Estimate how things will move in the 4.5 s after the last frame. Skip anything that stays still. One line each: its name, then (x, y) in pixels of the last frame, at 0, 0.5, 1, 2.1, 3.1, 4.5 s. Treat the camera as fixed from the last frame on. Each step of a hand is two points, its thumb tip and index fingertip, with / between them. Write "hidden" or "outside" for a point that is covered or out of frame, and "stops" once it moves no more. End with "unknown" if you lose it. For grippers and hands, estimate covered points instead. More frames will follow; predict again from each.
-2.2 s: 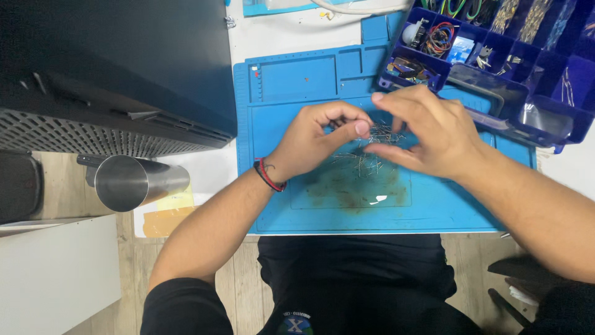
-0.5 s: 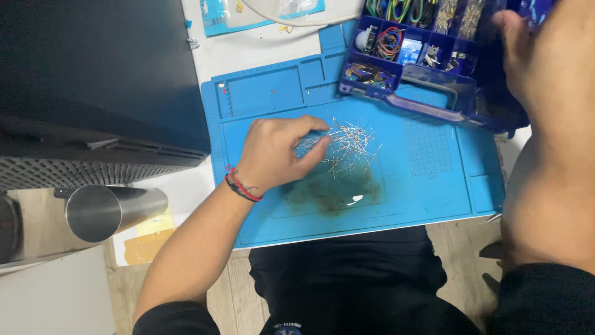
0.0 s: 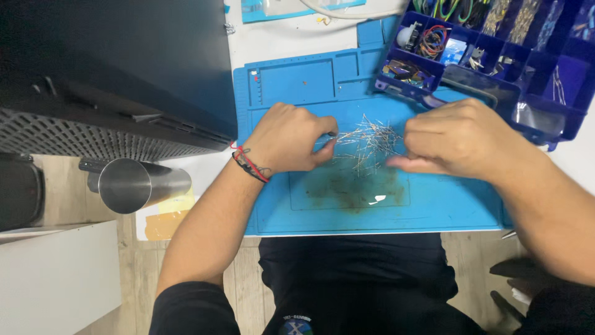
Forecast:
left hand: (329, 142)/(328, 135) (333, 139)/(319, 139) (321, 138)/(318, 140) (354, 136)/(354, 137) (368, 144)/(372, 134) (368, 147)/(372, 137)
right hand: (392, 159)/(430, 151) (384, 165)/(417, 157) (377, 160)/(407, 152) (369, 138)/(371, 128) (375, 139)/(383, 131) (374, 144)/(387, 137)

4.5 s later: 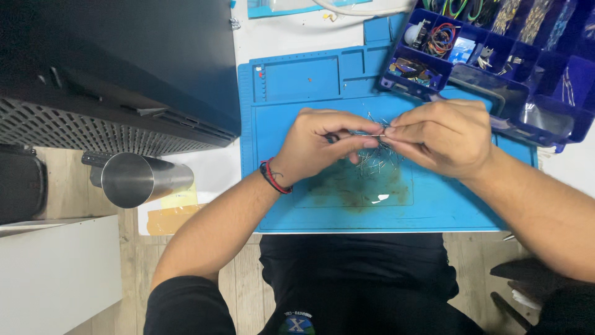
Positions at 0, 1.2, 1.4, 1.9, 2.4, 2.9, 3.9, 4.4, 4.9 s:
small resistor with wire leads: (381, 135) (381, 136) (382, 137) (388, 136) (384, 134) (380, 130) (380, 131) (402, 108) hidden
left hand: (373, 144)/(377, 134) (370, 143)/(379, 137) (369, 142)/(378, 139) (368, 141)/(376, 139) (375, 136)/(377, 130) (369, 128)/(375, 124) (374, 135)/(384, 130) (369, 127)/(375, 119) (369, 127)/(374, 120)
right hand: (379, 140)/(392, 133) (381, 140)/(391, 134) (380, 143)/(392, 131) (393, 135)/(398, 132) (387, 138)/(391, 132) (385, 130)/(386, 127) (378, 140)/(380, 111) (382, 132)/(415, 75) (537, 25)/outside

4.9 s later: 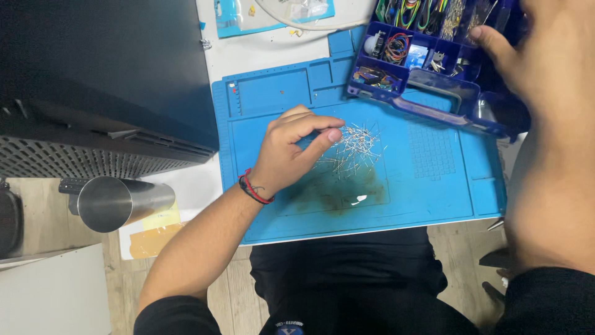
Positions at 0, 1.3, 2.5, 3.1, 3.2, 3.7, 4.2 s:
left hand: (337, 134)/(342, 127) (297, 130)/(297, 142) (343, 144)/(343, 141) (346, 148)/(346, 145) (347, 151)/(347, 146) (347, 154)/(346, 149) (341, 139)/(342, 135)
right hand: (479, 32)/outside (365, 163)/(394, 140) (350, 132)/(348, 132) (352, 137)/(353, 139) (354, 136)/(352, 138) (353, 142)/(351, 142) (348, 148)/(349, 102)

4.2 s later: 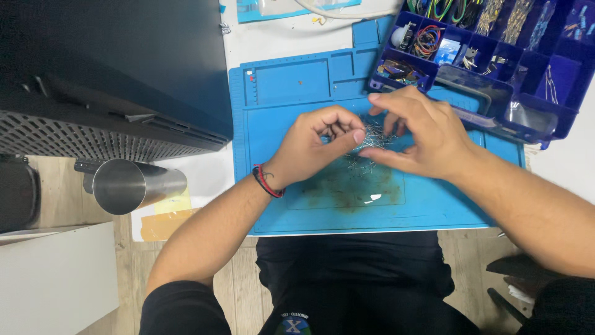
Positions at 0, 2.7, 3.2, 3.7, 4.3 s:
left hand: (361, 135)/(363, 130) (319, 137)/(321, 135) (324, 136)/(323, 136) (323, 129)/(322, 128) (350, 126)/(354, 129)

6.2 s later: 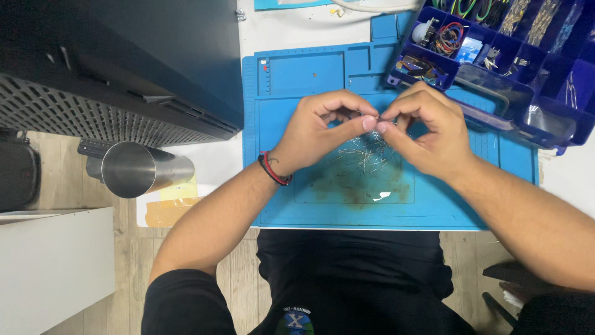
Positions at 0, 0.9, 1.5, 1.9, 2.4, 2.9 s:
left hand: (375, 123)/(376, 113) (375, 125)/(379, 120) (371, 122)/(374, 122) stops

